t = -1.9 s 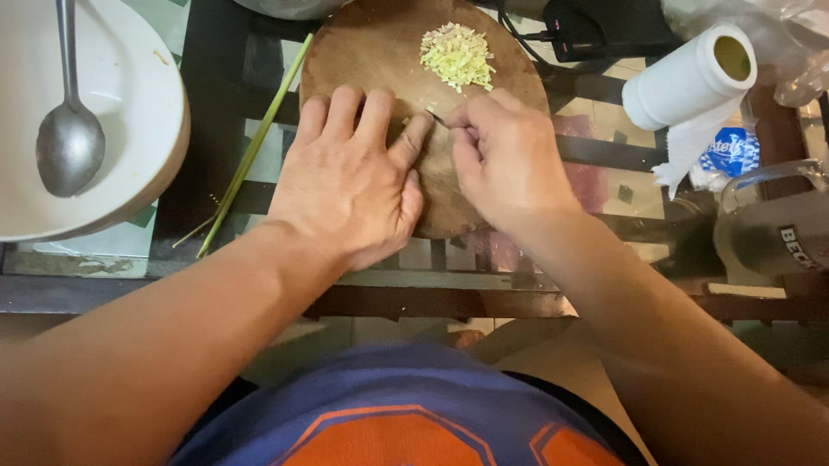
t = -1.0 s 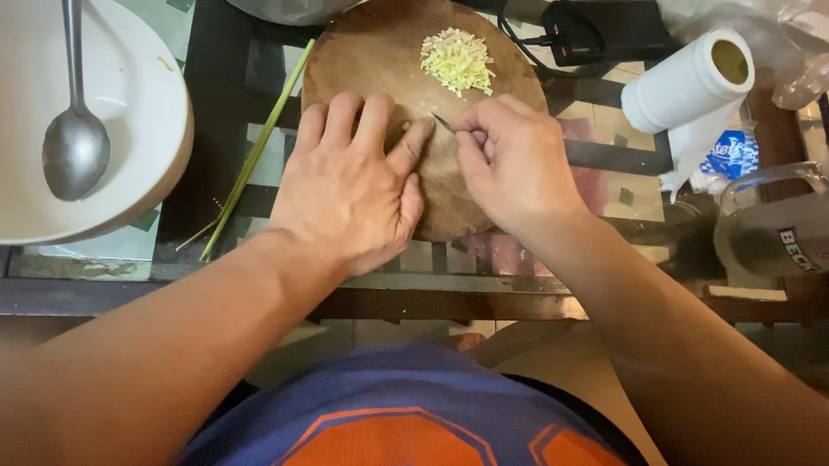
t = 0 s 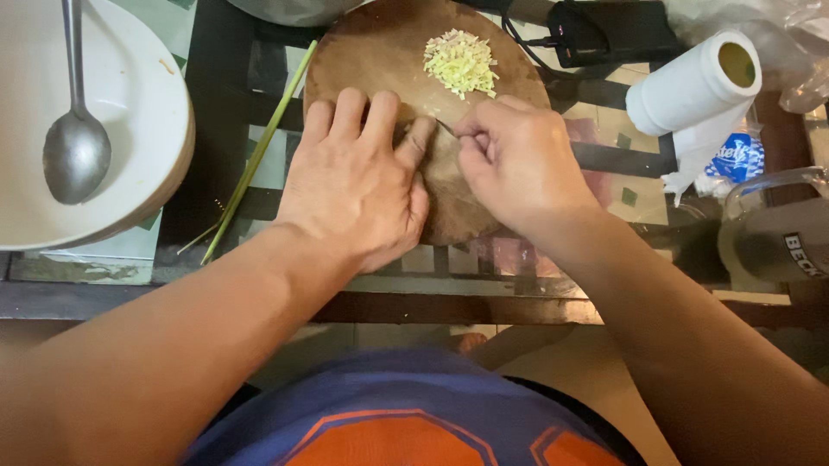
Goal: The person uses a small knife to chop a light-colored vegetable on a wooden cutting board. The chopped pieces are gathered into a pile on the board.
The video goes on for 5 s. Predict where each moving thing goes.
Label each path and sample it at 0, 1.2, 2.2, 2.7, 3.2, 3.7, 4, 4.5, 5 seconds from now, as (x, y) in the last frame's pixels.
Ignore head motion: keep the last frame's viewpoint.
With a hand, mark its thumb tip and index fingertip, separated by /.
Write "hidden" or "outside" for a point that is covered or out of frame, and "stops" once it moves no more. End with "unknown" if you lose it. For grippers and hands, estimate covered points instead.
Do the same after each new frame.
small metal knife: (447, 128) (449, 131) (468, 132) (441, 130) (455, 108) (468, 102) (447, 123) (446, 134) (438, 133)
small pale lemongrass piece: (407, 129) (407, 129) (407, 129) (407, 129) (407, 129) (406, 130) (421, 121) (430, 124) (419, 122)
left hand: (425, 185)/(416, 123) (428, 185)/(415, 123) (431, 186)/(429, 127) (418, 176)/(422, 144) (414, 185)/(419, 151) (382, 164)/(382, 147) (401, 156)/(404, 136) (401, 158)/(411, 130) (398, 164)/(403, 143)
right hand: (474, 145)/(461, 144) (474, 146)/(469, 149) (490, 145)/(477, 140) (471, 139)/(458, 141) (485, 117)/(466, 120) (494, 115)/(478, 113) (475, 134)/(465, 139) (466, 148)/(455, 144) (456, 146)/(446, 138)

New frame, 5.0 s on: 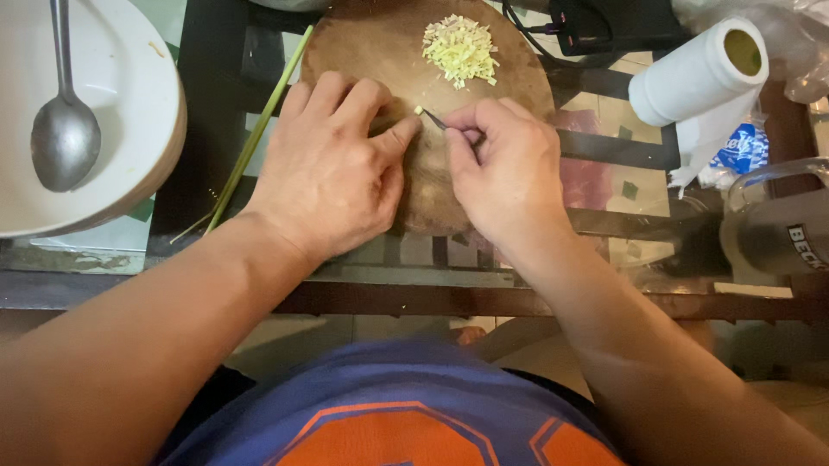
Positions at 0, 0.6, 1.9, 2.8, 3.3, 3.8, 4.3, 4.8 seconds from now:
small metal knife: (438, 122) (429, 126) (427, 121) (417, 113) (436, 118) (443, 112) (435, 116) (423, 102)
left hand: (396, 154)/(402, 131) (391, 156)/(402, 126) (387, 157)/(407, 117) (396, 158)/(405, 122) (389, 165)/(407, 114) (395, 159)/(408, 116) (400, 161)/(408, 117) (408, 163)/(400, 117)
right hand: (456, 135)/(445, 127) (448, 141)/(437, 132) (444, 136)/(432, 128) (439, 128)/(426, 131) (453, 135)/(441, 127) (458, 127)/(447, 126) (453, 127)/(442, 116) (443, 118)/(437, 119)

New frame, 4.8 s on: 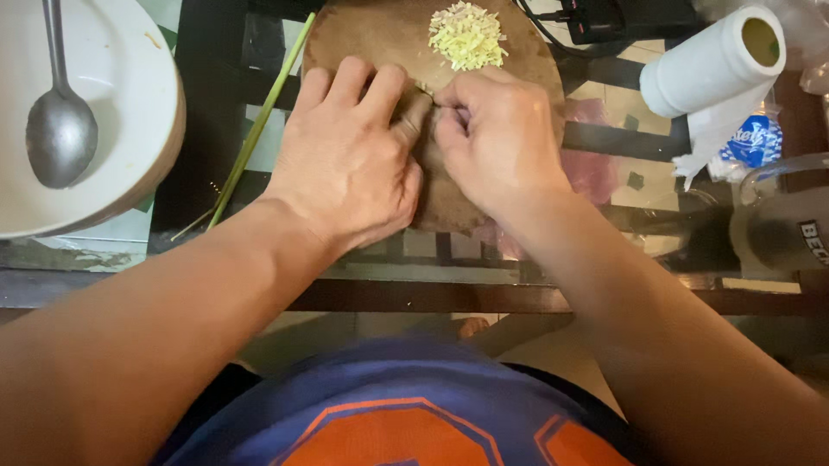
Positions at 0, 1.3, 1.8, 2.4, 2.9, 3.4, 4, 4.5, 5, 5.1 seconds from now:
small metal knife: (429, 96) (436, 107) (435, 106) (430, 101) (445, 103) (438, 98) (446, 99) (457, 101) (460, 83) (440, 94)
small pale lemongrass piece: (425, 89) (422, 89) (421, 89) (424, 89) (423, 90) (428, 92) (433, 94) (442, 87) hidden hidden
left hand: (413, 160)/(405, 112) (411, 170)/(413, 111) (410, 170)/(414, 106) (410, 167)/(414, 103) (404, 162)/(414, 109) (409, 144)/(404, 98) (404, 146)/(405, 104) (430, 82)/(421, 89) (403, 61)/(405, 58) (365, 75)/(397, 55)
right hand: (449, 113)/(443, 114) (456, 126)/(444, 124) (455, 124)/(443, 117) (450, 115)/(437, 116) (460, 120)/(448, 116) (461, 116)/(445, 115) (466, 117)/(448, 110) (475, 119)/(461, 115) (481, 95)/(466, 92) (461, 103)/(442, 100)

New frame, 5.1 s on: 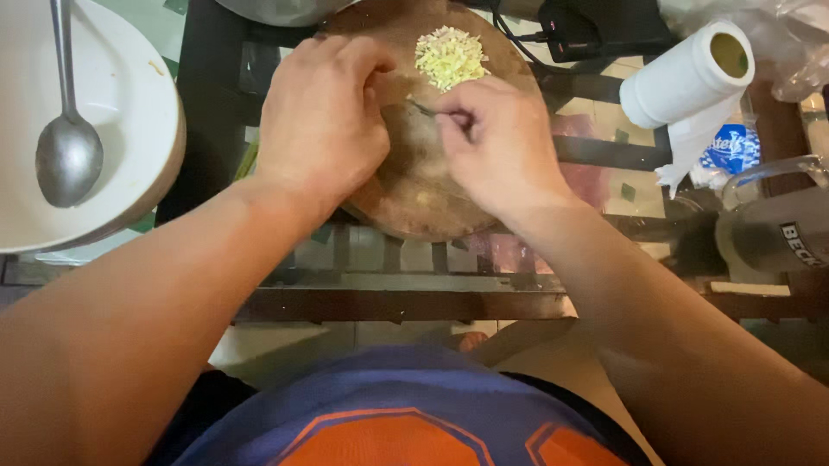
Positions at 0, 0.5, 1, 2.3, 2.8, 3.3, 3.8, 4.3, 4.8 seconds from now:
small metal knife: (426, 111) (424, 96) (468, 77) (446, 85) (418, 97) (453, 91) (485, 85) (495, 89) (484, 103)
left hand: (356, 96)/(385, 77) (343, 120)/(377, 98) (436, 73)/(453, 70) (369, 124)/(372, 101) (368, 121)/(381, 107) (378, 123)/(375, 109) (385, 121)/(379, 105) stops
right hand: (446, 118)/(429, 116) (442, 102)/(433, 108) (484, 83)/(479, 77) (473, 102)/(459, 99) (437, 104)/(432, 113) (510, 91)/(508, 84) (495, 105)/(491, 94) (505, 105)/(502, 96) (499, 117)/(496, 109)

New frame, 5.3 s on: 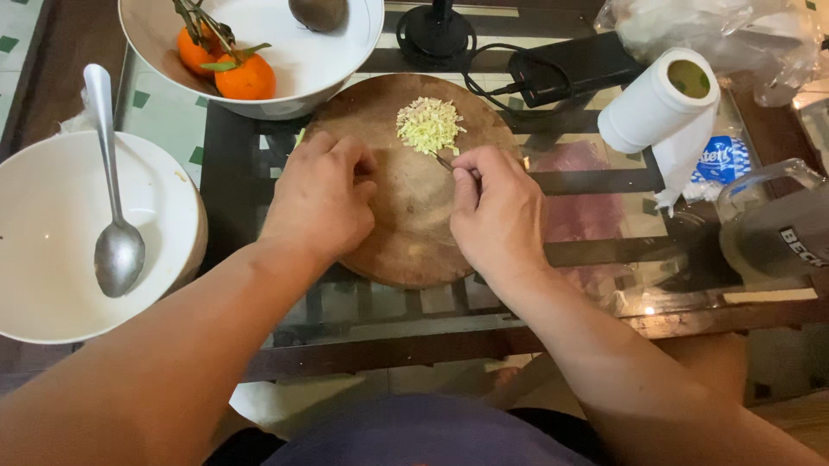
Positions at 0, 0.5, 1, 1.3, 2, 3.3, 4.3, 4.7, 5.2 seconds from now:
small metal knife: (446, 163) (435, 172) (442, 158) (446, 149) (469, 143) (426, 174) (435, 181) stops
long green lemongrass stalk: (299, 137) (299, 137) (299, 137) (299, 137) (299, 137) (299, 137) (294, 166) (331, 171) (392, 181)
left hand: (370, 186)/(366, 175) (379, 231)/(378, 216) (416, 171)/(425, 160) (427, 147)/(425, 150) (379, 156)/(385, 157) (431, 180)/(432, 188) (276, 207)/(261, 197) (297, 224)/(289, 210) (363, 216)/(364, 191)
right hand: (461, 173)/(458, 168) (450, 179)/(446, 173) (452, 167)/(453, 170) (456, 158)/(457, 153) (486, 151)/(479, 157) (441, 192)/(435, 200) (448, 192)/(447, 195) (442, 195)/(448, 202) (443, 195)/(446, 204)

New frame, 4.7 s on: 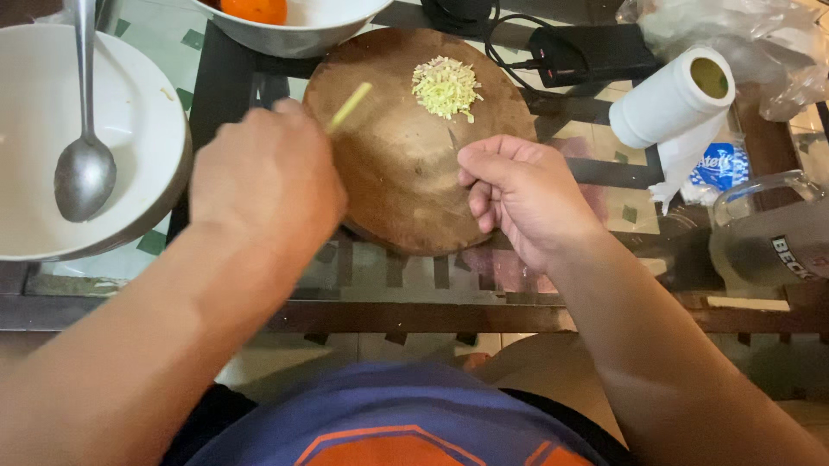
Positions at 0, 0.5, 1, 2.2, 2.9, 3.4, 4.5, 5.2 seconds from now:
small metal knife: (455, 141) (452, 141) (450, 130) (427, 122) (432, 132) (435, 132) (431, 135) (440, 147)
long green lemongrass stalk: (339, 116) (404, 140) (426, 125) stops
left hand: (298, 167)/(290, 151) (371, 170)/(374, 144) (386, 163)/(400, 150) (394, 153)/(398, 155) (393, 163)/(391, 163) (411, 135)/(390, 142) (397, 153)/(395, 154) (385, 157)/(392, 157)
right hand: (463, 156)/(468, 164) (464, 156)/(465, 166) (462, 140)/(457, 147) (444, 132)/(441, 141) (457, 147)/(443, 153) (451, 145)/(448, 154) (448, 144)/(440, 153) (463, 163)/(446, 171)

